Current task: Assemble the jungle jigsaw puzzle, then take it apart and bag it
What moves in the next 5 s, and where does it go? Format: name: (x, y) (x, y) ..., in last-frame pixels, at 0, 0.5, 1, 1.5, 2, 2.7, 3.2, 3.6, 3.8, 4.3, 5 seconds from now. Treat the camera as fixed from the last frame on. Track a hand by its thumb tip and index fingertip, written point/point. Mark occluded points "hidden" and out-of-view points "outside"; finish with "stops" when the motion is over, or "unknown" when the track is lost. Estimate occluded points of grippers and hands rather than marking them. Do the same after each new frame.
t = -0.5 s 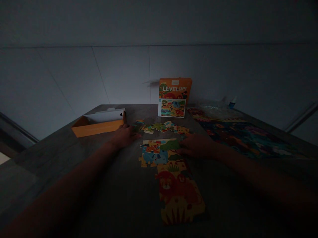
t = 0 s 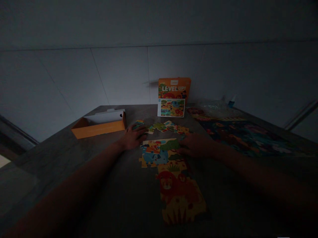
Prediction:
green, teal and yellow puzzle piece: hidden hidden hidden (148, 131) (147, 133) (148, 128) (165, 146) (164, 153) (159, 170) (155, 174) (155, 185)
left hand: (146, 136)/(148, 131) (144, 134)/(142, 135) (146, 135)/(145, 135) (144, 135)/(145, 131) (143, 136)/(143, 132) (145, 126)/(142, 130) (159, 146)/(156, 147) (147, 167)/(159, 147) (150, 163)/(159, 146) (150, 154)/(159, 145) (153, 163)/(162, 146)
right hand: (177, 150)/(185, 150) (177, 150)/(185, 150) (177, 150)/(185, 150) (177, 150)/(186, 151) (171, 154)/(169, 149) (170, 155)/(165, 145) (170, 156)/(165, 136) (169, 167)/(168, 148) (165, 185)/(163, 160) (164, 186)/(164, 166) (164, 201)/(165, 175)

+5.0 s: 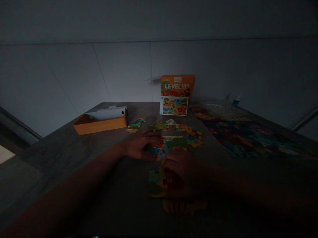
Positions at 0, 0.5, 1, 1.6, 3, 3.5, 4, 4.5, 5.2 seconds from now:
green, teal and yellow puzzle piece: (157, 183) (170, 141) (169, 142) (170, 141) hidden hidden hidden hidden hidden
teal and green puzzle piece: (134, 126) (134, 126) (134, 126) hidden (165, 139) (170, 138) (170, 139) (163, 161) (151, 194)
left hand: (155, 161)/(164, 145) (154, 152)/(161, 141) (155, 149)/(157, 145) (144, 131)/(141, 125) (164, 144)/(169, 137) (165, 143)/(165, 128) (162, 143)/(163, 131) (162, 157)/(162, 149) (156, 181)/(144, 181)
right hand: (166, 200)/(167, 173) (175, 149)/(176, 139) (175, 149)/(174, 139) (178, 147)/(176, 138) (168, 149)/(169, 126) (169, 147)/(172, 132) (171, 144)/(171, 135) (170, 163)/(165, 151) (171, 160)/(168, 155)

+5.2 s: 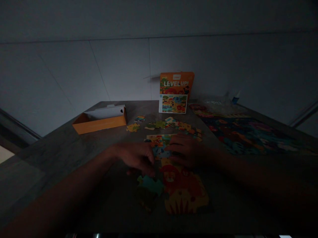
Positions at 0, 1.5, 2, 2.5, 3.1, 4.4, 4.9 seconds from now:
teal and green puzzle piece: (150, 191) (164, 151) stops
yellow puzzle piece with green bush: (133, 128) (135, 127) (138, 138) (165, 147) (163, 134) (155, 201) (155, 202)
left hand: (155, 179)/(143, 179) (138, 130)/(134, 128) (142, 132)/(136, 133) (164, 136)/(162, 135) (159, 134)/(156, 132) (157, 195)/(142, 192) (163, 199)/(143, 187)
right hand: (170, 157)/(168, 153) (174, 140)/(173, 141) (173, 141)/(172, 143) (171, 150)/(175, 151) (175, 138)/(172, 138) (169, 173)/(175, 174) (169, 174)/(175, 173)

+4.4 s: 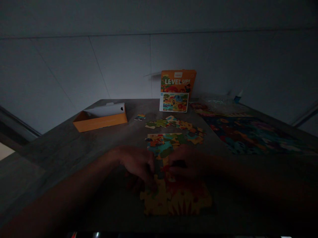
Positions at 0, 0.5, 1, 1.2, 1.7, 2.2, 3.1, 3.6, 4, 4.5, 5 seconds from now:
teal and green puzzle piece: (164, 149) (164, 149) (164, 149) (164, 149) (165, 149) (166, 147) (170, 140) (167, 139) (166, 137) stops
yellow puzzle piece with green bush: (155, 200) (155, 202) (155, 199) (155, 199) (151, 194) stops
left hand: (158, 194)/(143, 191) (163, 198)/(144, 186) (159, 181)/(145, 176) (156, 167)/(146, 165) (155, 159)/(139, 158) (155, 143)/(156, 137) (153, 141)/(156, 138) (153, 143)/(158, 139) (153, 143)/(160, 143) (150, 142)/(158, 142) (151, 141)/(158, 142)
right hand: (170, 172)/(176, 173) (170, 173)/(176, 172) (169, 175)/(175, 173) (169, 176)/(175, 173) (168, 156)/(164, 148) (169, 157)/(166, 144) (176, 149)/(172, 139) (174, 150)/(169, 143) (178, 146)/(173, 138) (179, 143)/(175, 137) (179, 143)/(173, 137)

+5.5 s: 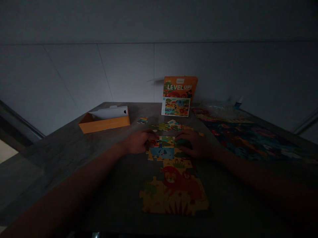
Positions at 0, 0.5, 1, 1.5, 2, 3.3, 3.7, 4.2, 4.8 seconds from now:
left hand: (154, 144)/(160, 143) (154, 144)/(159, 144) (155, 144)/(160, 144) (155, 145)/(160, 144) (155, 145)/(160, 143) (155, 134)/(155, 135) (154, 135)/(154, 136) (154, 137)/(155, 136) (152, 138)/(155, 137)
right hand: (181, 148)/(175, 142) (180, 148)/(176, 143) (179, 148)/(176, 143) (179, 148)/(176, 143) (178, 148)/(176, 143) (184, 135)/(180, 127) (184, 137)/(179, 130) (184, 137)/(180, 132) (184, 138)/(179, 133)

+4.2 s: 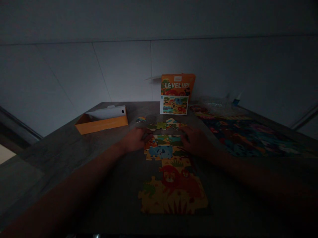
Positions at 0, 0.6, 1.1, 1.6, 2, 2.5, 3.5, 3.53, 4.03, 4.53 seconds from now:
left hand: (152, 136)/(153, 135) (150, 137)/(153, 136) (156, 144)/(154, 141) (155, 146)/(157, 143) (155, 146)/(156, 144) (154, 146)/(157, 144) (156, 143)/(155, 142) (156, 143)/(155, 142) (155, 144)/(157, 144) (155, 144)/(157, 144)
right hand: (182, 135)/(178, 130) (182, 136)/(177, 131) (175, 143)/(174, 136) (172, 148)/(171, 140) (199, 121)/(200, 119) (196, 126)/(197, 125) (196, 133)/(193, 131) (197, 133)/(193, 132) (186, 130)/(183, 124) (190, 123)/(189, 125)

